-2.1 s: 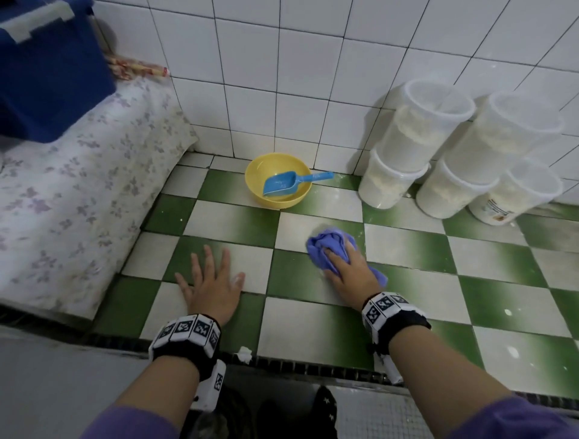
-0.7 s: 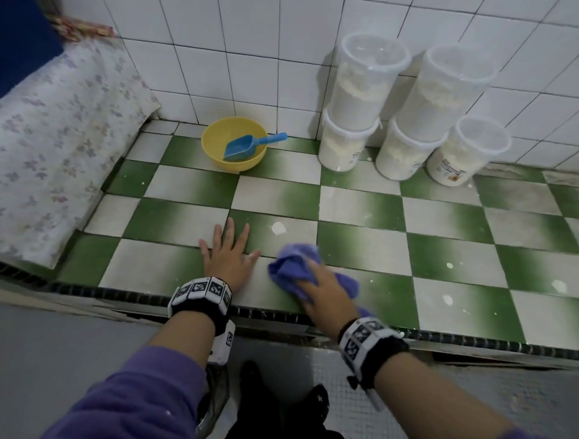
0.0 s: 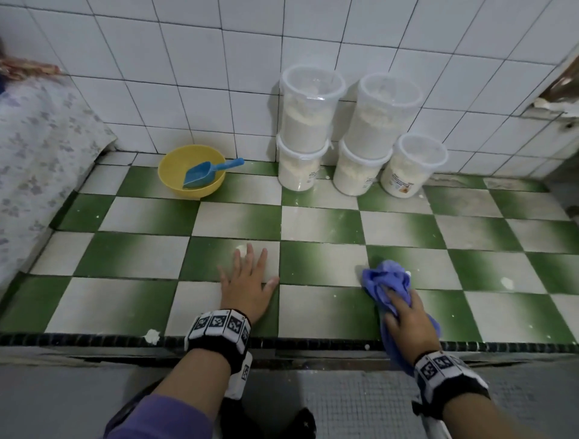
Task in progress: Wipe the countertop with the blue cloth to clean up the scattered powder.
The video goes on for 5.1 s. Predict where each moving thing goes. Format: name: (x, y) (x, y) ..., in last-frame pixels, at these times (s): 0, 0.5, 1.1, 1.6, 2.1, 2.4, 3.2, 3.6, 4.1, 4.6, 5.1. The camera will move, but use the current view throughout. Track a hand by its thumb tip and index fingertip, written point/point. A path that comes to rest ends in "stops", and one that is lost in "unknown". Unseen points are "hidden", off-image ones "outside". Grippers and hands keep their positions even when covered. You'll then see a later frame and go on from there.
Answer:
blue cloth: (391, 291) (353, 247) (496, 299) (411, 275) (473, 299) (560, 302) (402, 231) (346, 209) (269, 197) (238, 193) (189, 218)
left hand: (275, 278)/(263, 250) (293, 275)/(281, 248) (345, 261)/(335, 232) (353, 255)/(343, 233) (382, 242)/(376, 223) (384, 241)/(379, 223) (352, 236)/(339, 215) (280, 236)/(264, 219) (210, 225)/(198, 207) (181, 224)/(171, 209) (109, 246)/(100, 232)
right hand: (387, 317)/(385, 292) (340, 272)/(343, 250) (485, 318)/(488, 297) (405, 298)/(402, 273) (471, 321)/(475, 300) (537, 305)/(540, 304) (399, 255)/(395, 230) (342, 230)/(340, 208) (267, 212)/(268, 189) (236, 209)/(227, 196) (187, 237)/(180, 215)

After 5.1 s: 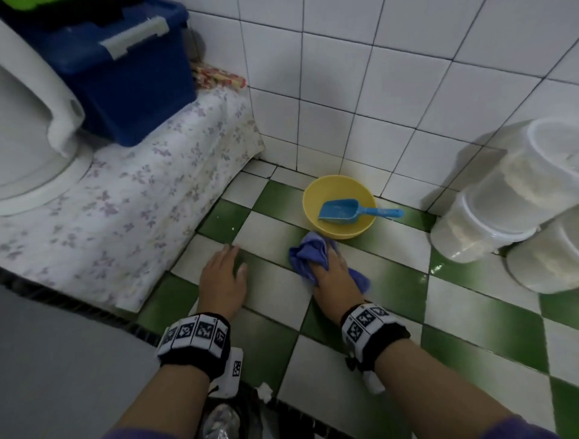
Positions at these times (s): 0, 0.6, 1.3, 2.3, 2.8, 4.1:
blue cloth: (317, 258) (239, 361) (241, 371) (432, 375) (475, 386) (432, 320)
left hand: (239, 269)/(232, 249) (197, 279)/(197, 259) (195, 298)/(193, 278) (301, 336)/(297, 306) (335, 353)/(322, 312) (335, 337)/(327, 303)
right hand: (310, 278)/(307, 251) (249, 402)/(240, 392) (248, 419)/(238, 404) (420, 408)/(420, 368) (467, 411)/(470, 375) (423, 335)/(416, 314)

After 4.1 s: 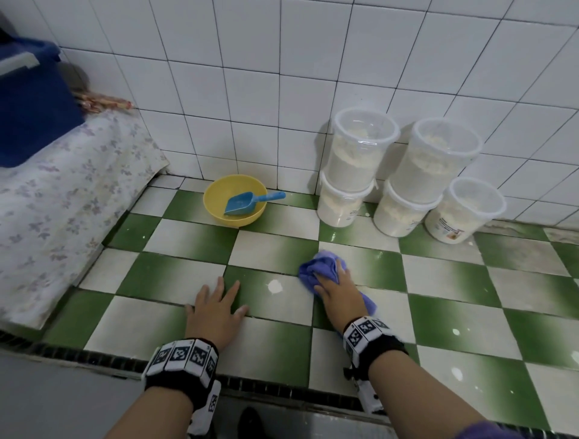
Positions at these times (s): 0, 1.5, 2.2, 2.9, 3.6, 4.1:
blue cloth: (326, 275) (271, 244) (278, 309) (280, 210) (281, 297) (282, 302)
left hand: (244, 306)/(237, 280) (253, 222)/(258, 190) (253, 291)/(243, 302) (261, 196)/(252, 194) (262, 248)/(252, 241) (275, 266)/(268, 252)
right hand: (319, 288)/(315, 274) (313, 202)/(306, 192) (307, 295)/(318, 310) (297, 193)/(308, 195) (298, 240)/(308, 235) (288, 326)/(300, 328)

